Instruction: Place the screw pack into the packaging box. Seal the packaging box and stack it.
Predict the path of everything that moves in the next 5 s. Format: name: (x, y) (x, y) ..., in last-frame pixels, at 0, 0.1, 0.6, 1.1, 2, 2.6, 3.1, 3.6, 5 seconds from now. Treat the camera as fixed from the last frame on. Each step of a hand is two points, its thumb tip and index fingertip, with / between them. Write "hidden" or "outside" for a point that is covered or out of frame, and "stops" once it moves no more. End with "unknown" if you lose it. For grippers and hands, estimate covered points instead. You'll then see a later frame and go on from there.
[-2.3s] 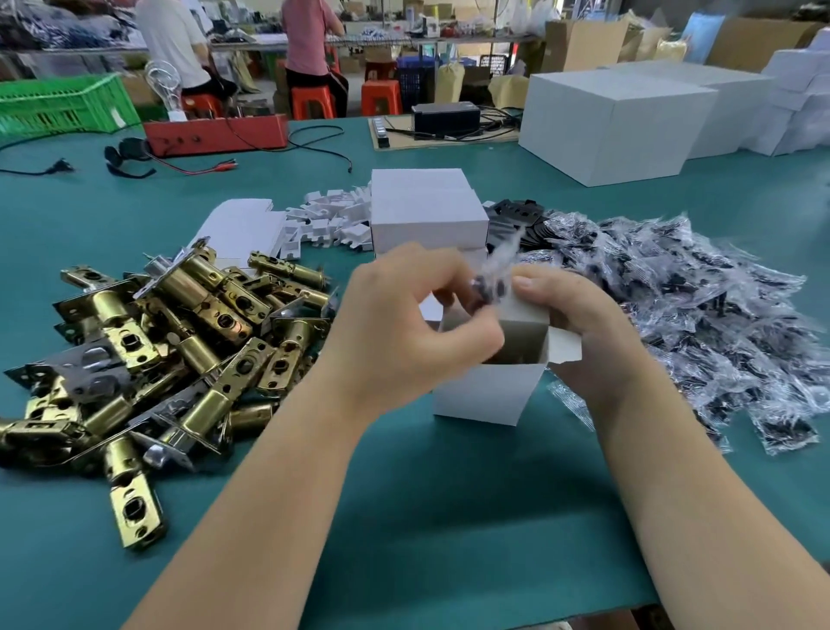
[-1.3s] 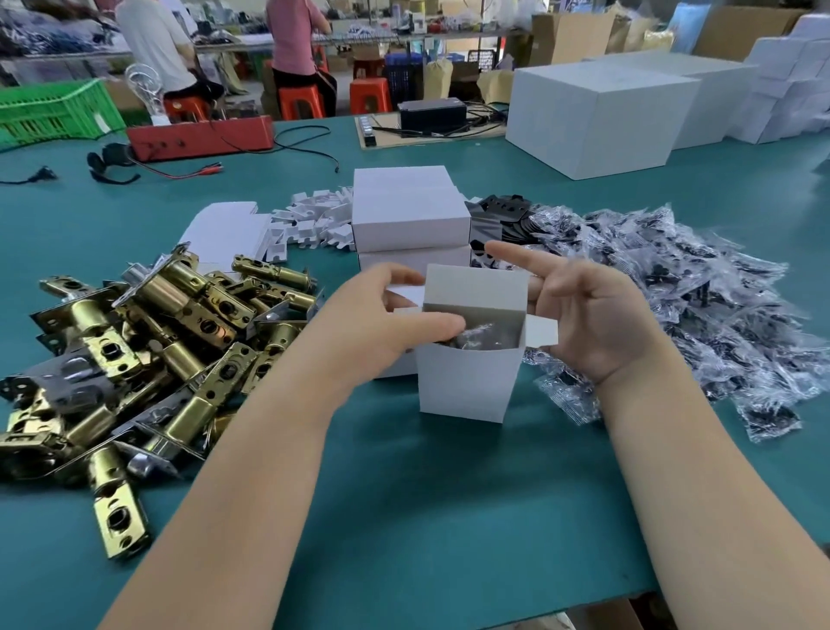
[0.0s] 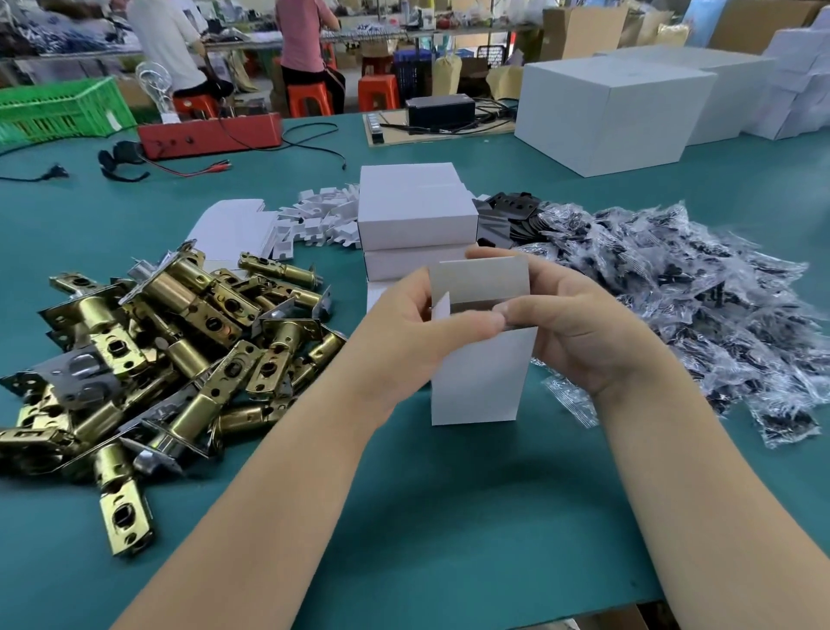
small clear plastic screw pack: (482, 312) (494, 325) (476, 310) hidden hidden hidden hidden hidden hidden
small white cardboard box: (480, 361) (479, 362) (478, 356) (479, 362) (475, 352) (477, 357) (475, 354) (409, 301) (424, 285)
left hand: (494, 325)/(496, 282) (481, 322)/(490, 276) (445, 307)/(486, 266) (456, 324)/(475, 303) (456, 287)/(480, 266) (465, 331)/(475, 282) (456, 306)/(469, 281) (354, 264)/(361, 265) (338, 227)/(411, 233)
right hand: (496, 319)/(467, 262) (493, 318)/(463, 263) (485, 301)/(477, 246) (487, 300)/(473, 292) (491, 283)/(476, 268) (487, 330)/(472, 290) (479, 297)/(467, 279) (442, 355)/(442, 261) (451, 286)/(453, 238)

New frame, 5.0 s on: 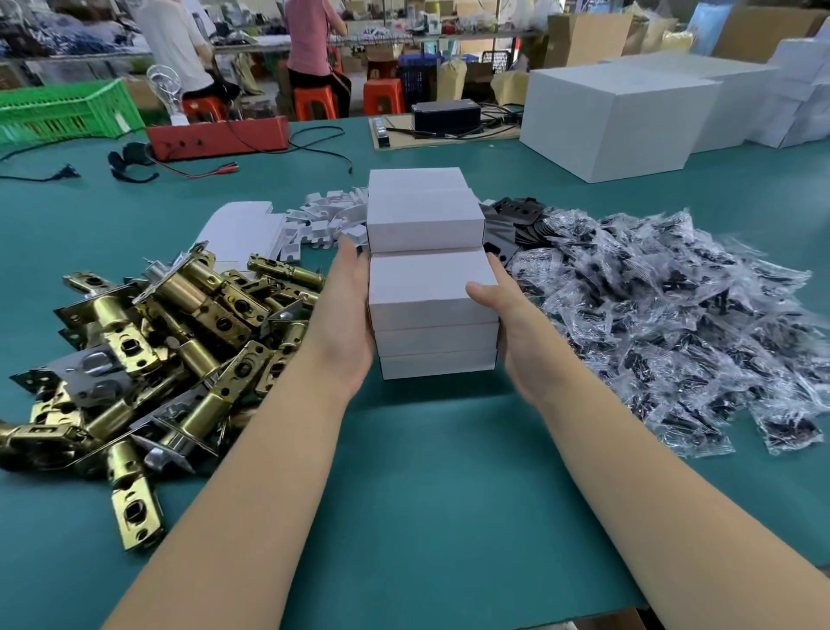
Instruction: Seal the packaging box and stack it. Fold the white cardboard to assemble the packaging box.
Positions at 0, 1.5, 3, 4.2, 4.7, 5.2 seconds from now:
small white cardboard box: (241, 233) (241, 233) (290, 177) (420, 335) (421, 335) (443, 367)
left hand: (348, 231)/(419, 238) (345, 257)/(354, 220) (235, 189)/(207, 129) (421, 319)/(451, 315) (434, 338)/(432, 315) (425, 325)/(489, 336)
right hand: (459, 290)/(460, 243) (461, 286)/(448, 251) (496, 279)/(510, 242) (430, 334)/(430, 297) (437, 330)/(468, 244) (465, 324)/(467, 273)

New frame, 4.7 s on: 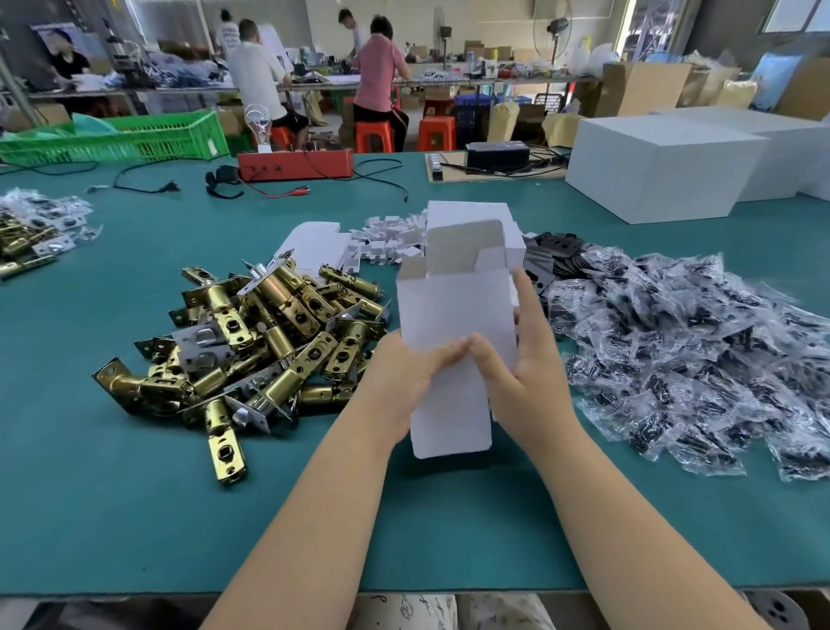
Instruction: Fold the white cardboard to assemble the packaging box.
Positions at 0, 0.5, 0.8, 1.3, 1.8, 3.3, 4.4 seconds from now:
small white cardboard box: (456, 340) (474, 366) (478, 385) (468, 347) (472, 361) (480, 360) (484, 403)
left hand: (468, 341)/(468, 323) (463, 324)/(514, 338) (504, 380)/(532, 344) (449, 307)/(461, 312) (442, 300)/(473, 304) (456, 311)/(455, 280) (436, 300)/(473, 311)
right hand: (472, 332)/(504, 265) (495, 327)/(500, 288) (509, 311)/(504, 333) (504, 311)/(495, 333) (502, 306)/(530, 357) (477, 343)/(501, 272) (454, 338)/(469, 331)

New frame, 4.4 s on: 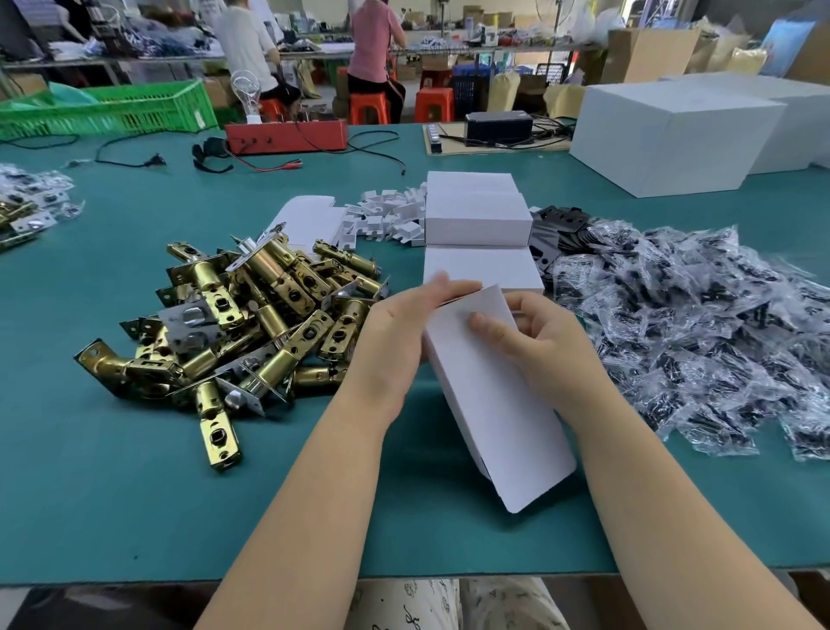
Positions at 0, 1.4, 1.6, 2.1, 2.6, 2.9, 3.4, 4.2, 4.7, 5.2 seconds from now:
small white cardboard box: (493, 383) (504, 395) (510, 394) (503, 398) (515, 388) (517, 387) (477, 312) (476, 335) (468, 347) (467, 351)
left hand: (443, 274)/(483, 286) (461, 298)/(490, 289) (459, 300)/(491, 279) (458, 312)/(473, 295) (461, 303)/(494, 285) (466, 315)/(494, 287) (447, 319)/(472, 341) (422, 282)/(453, 253) (413, 299)/(456, 266) (416, 306)/(453, 269)
right hand: (463, 315)/(477, 308) (471, 328)/(463, 321) (493, 320)/(478, 307) (474, 328)/(471, 321) (498, 303)/(490, 299) (506, 299)/(487, 306) (480, 333)/(478, 291) (483, 311)/(515, 255) (546, 279)/(523, 293) (516, 305)/(513, 303)

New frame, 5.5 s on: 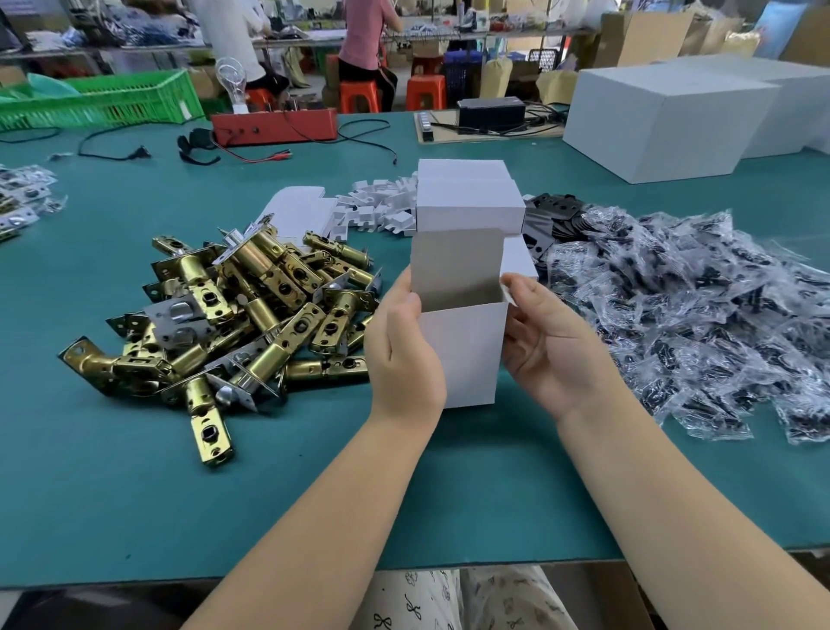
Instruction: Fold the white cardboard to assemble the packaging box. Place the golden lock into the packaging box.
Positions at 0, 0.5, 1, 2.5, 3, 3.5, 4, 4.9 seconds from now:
small white cardboard box: (462, 338) (462, 347) (459, 347) (452, 338) (452, 344) (443, 344) (436, 349) (439, 335)
golden door latch: hidden hidden hidden (359, 266) (431, 234) (447, 225) (428, 253) hidden
left hand: (410, 300)/(451, 265) (411, 302)/(459, 270) (404, 297)/(415, 244) (369, 238)/(352, 198) (402, 185)/(402, 107) (425, 186)/(437, 121) (405, 202)/(432, 148) (372, 211)/(382, 211)
right hand: (514, 283)/(504, 277) (518, 300)/(486, 254) (500, 292)/(478, 282) (456, 309)/(495, 267) (448, 313)/(466, 290) (444, 319)/(459, 287) (442, 330)/(451, 289) (452, 329)/(460, 290)

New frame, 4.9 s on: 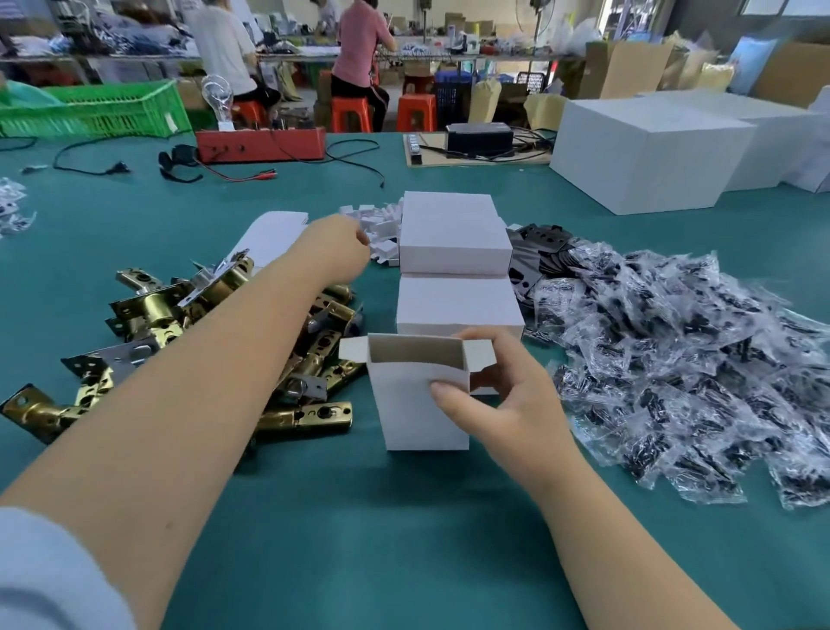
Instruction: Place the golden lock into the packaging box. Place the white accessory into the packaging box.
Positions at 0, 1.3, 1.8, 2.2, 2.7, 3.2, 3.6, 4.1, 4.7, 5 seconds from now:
small white accessory: hidden (372, 222) (440, 318) (440, 342) (460, 342) (423, 345) (435, 349) (456, 338) hidden hidden
left hand: (354, 245)/(365, 244) (344, 232)/(354, 229) (418, 297)/(452, 315) (407, 338)/(431, 358) (447, 333)/(465, 335) (440, 315)/(471, 293) (465, 322)/(477, 270) (441, 312)/(453, 291) (459, 320)/(452, 351) (442, 321)/(411, 361)
right hand: (433, 387)/(442, 346) (430, 378)/(444, 375) (428, 376)/(429, 358) (429, 378)/(428, 366) (433, 374)/(429, 360) (434, 383)/(420, 354) (433, 380)/(428, 364) (436, 376)/(432, 364) (438, 375)/(437, 369) (537, 321)/(491, 321)

